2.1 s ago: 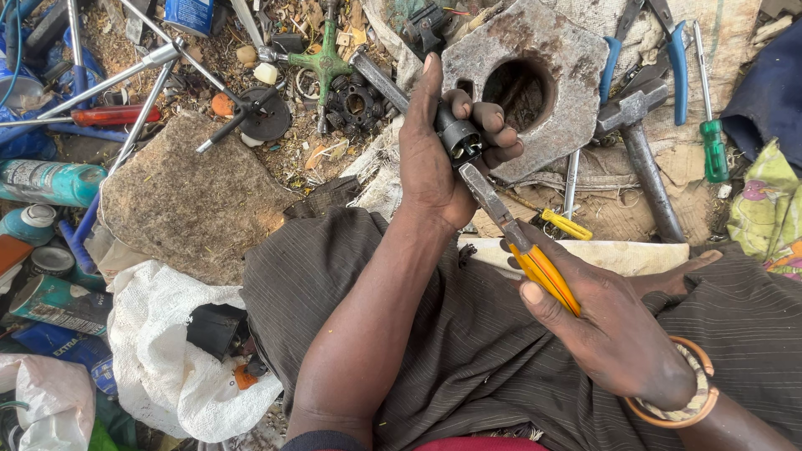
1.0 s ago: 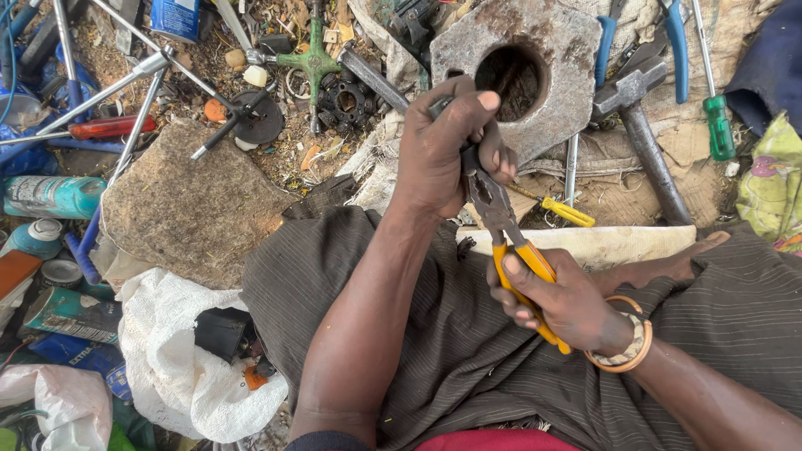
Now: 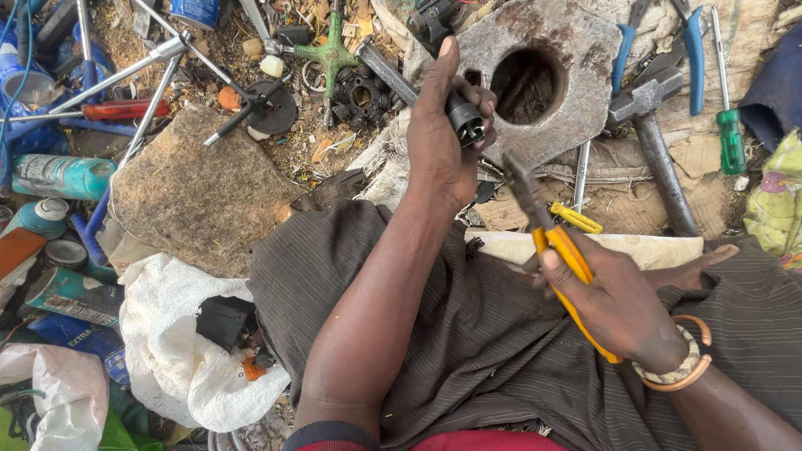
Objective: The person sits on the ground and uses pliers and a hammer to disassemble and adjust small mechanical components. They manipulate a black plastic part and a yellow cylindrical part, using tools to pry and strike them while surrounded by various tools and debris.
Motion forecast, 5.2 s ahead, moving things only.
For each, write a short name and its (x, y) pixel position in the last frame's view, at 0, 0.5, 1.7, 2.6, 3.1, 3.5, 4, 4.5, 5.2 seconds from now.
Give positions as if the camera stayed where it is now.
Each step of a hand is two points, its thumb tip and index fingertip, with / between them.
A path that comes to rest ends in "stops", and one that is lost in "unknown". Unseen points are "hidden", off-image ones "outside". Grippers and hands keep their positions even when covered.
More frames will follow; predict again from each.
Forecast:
black plastic cylindrical part: (465, 119) (487, 145) (448, 180) (458, 174) (415, 166) (447, 177) (457, 202) (349, 173) (440, 222)
yellow-handled pliers: (546, 232) (547, 241) (525, 239) (527, 249) (517, 252) (525, 253) (519, 264) (483, 320) (481, 264)
left hand: (444, 53)/(459, 96) (479, 81)/(498, 128) (448, 115)/(443, 150) (454, 113)/(459, 151) (396, 106)/(404, 140) (432, 119)/(442, 152) (459, 145)/(462, 179) (315, 106)/(330, 138) (426, 156)/(437, 203)
right hand: (538, 256)/(539, 250) (560, 276)/(532, 269) (493, 279)/(511, 276) (508, 290)/(521, 288) (502, 307)/(506, 303) (511, 295)/(507, 271) (516, 305)/(492, 317) (468, 365)/(473, 350) (462, 300)/(483, 259)

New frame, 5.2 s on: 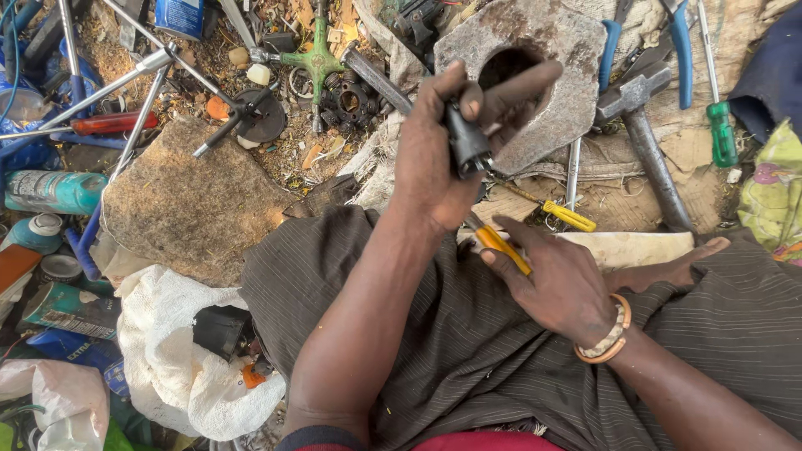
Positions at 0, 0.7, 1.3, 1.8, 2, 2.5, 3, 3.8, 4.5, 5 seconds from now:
black plastic cylindrical part: (467, 143) (737, 389) outside outside outside outside outside (733, 199) (684, 202) (676, 196)
yellow-handled pliers: (491, 238) (464, 193) stops
left hand: (451, 65)/(465, 119) (736, 277)/outside outside outside outside outside outside/(781, 440) (712, 217)/(714, 186) (660, 217)/(655, 196) (659, 210)/(652, 185)
right hand: (485, 248)/(505, 208) (725, 443)/(764, 370) outside outside outside outside outside (683, 210)/(729, 165) (666, 211)/(686, 172) (662, 216)/(674, 161)

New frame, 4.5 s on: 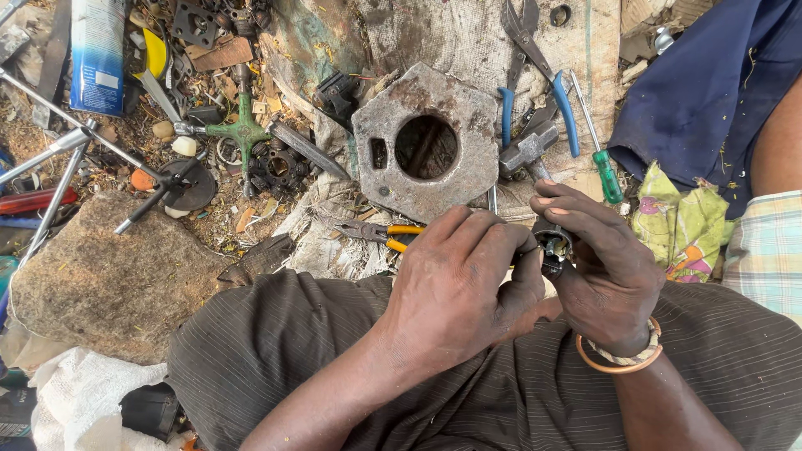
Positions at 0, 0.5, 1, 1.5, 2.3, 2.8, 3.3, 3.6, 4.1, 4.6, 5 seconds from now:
black plastic cylindrical part: (553, 246) (546, 239) (544, 252) (541, 245) (533, 242) (540, 230) (542, 222) (539, 225) (530, 240) (516, 250) (527, 257)
left hand: (530, 264)/(519, 245) (527, 257)/(514, 234) (543, 311)/(526, 232) (551, 311)/(535, 217) (519, 252)/(519, 208) (546, 293)/(516, 224) (537, 246)/(528, 213) (523, 238)/(510, 229) (532, 301)/(517, 217) (508, 291)/(489, 221) (521, 307)/(521, 217)
right hand: (548, 250)/(551, 215) (546, 255)/(541, 204) (526, 267)/(536, 215) (529, 266)/(539, 213) (528, 266)/(534, 210) (529, 245)/(542, 202) (537, 237)/(547, 201) (538, 233)/(546, 208) (523, 263)/(533, 205) (526, 264)/(523, 214) (544, 269)/(528, 223)

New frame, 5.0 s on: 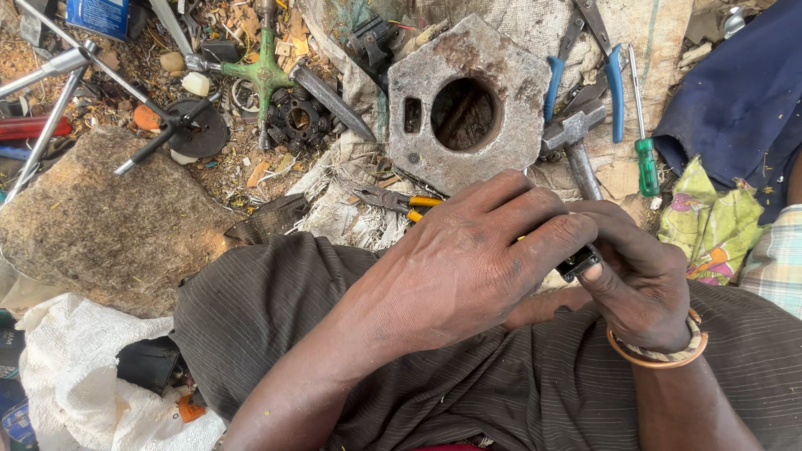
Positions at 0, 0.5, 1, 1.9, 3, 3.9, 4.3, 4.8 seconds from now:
black plastic cylindrical part: (576, 259) (567, 251) (562, 250) (568, 242) (575, 235) (567, 224) (562, 212) (554, 191)
left hand: (570, 313)/(589, 218) (567, 294)/(552, 220) (535, 268)/(531, 228) (557, 308)/(533, 232) (547, 259)/(543, 228) (532, 234)/(515, 224) (524, 221)/(510, 208) (395, 132)/(379, 126)
right hand: (589, 272)/(574, 221) (579, 263)/(569, 219) (575, 262)/(567, 226) (589, 254)/(573, 221) (610, 240)/(592, 217) (588, 241)/(597, 229) (559, 235)/(585, 190) (487, 186)/(497, 163)

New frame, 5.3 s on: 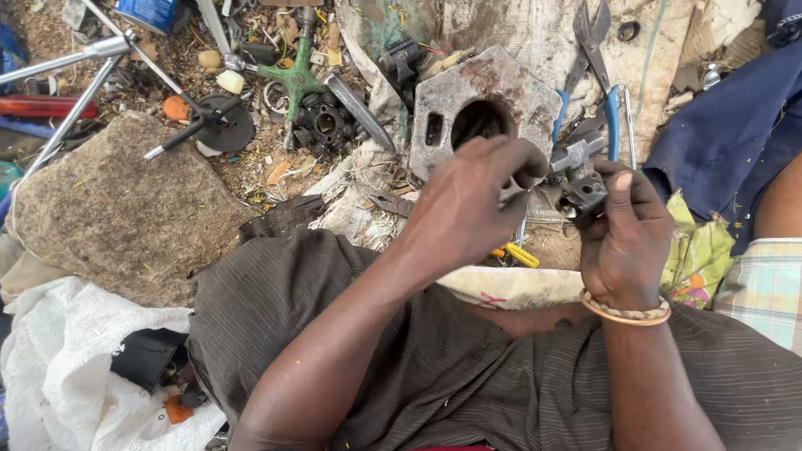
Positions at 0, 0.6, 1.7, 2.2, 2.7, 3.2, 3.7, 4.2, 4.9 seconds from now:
black plastic cylindrical part: (584, 195) (581, 196) (578, 200) (572, 206) (563, 205) (564, 209) (562, 211) (571, 218) (554, 219)
left hand: (520, 193)/(531, 172) (566, 222)/(565, 176) (561, 224)/(544, 194) (551, 218)/(537, 202) (544, 225)/(519, 199) (541, 224)/(520, 198) (533, 226)/(514, 204) (532, 229)/(511, 199) (530, 233)/(522, 207)
right hand: (625, 179)/(602, 172) (622, 183)/(590, 178) (615, 193)/(599, 180) (606, 194)/(592, 182) (591, 191)/(579, 167) (596, 194)/(582, 176) (596, 196)/(580, 180) (596, 198)/(582, 183) (604, 201)/(556, 186)

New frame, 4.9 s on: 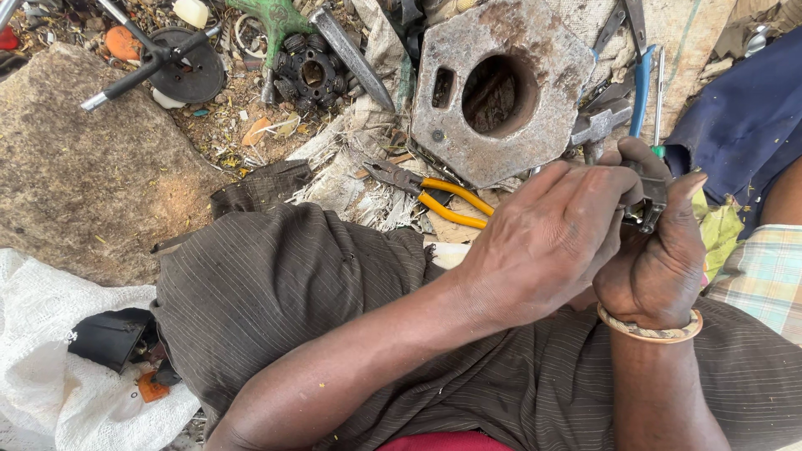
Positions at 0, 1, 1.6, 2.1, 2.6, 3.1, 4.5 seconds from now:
black plastic cylindrical part: (644, 203) (641, 206) (625, 217) (622, 208) (609, 216) (626, 224) (633, 212)
left hand: (620, 224)/(622, 189) (604, 276)/(643, 190) (612, 211)/(649, 168) (602, 209)/(629, 158) (588, 212)/(585, 181) (611, 224)/(633, 173) (611, 230)/(617, 196)
right hand: (707, 181)/(632, 157) (687, 193)/(636, 165) (674, 202)/(623, 169) (683, 201)/(618, 178) (666, 202)/(606, 198) (680, 217)/(631, 199) (660, 219)/(652, 177)

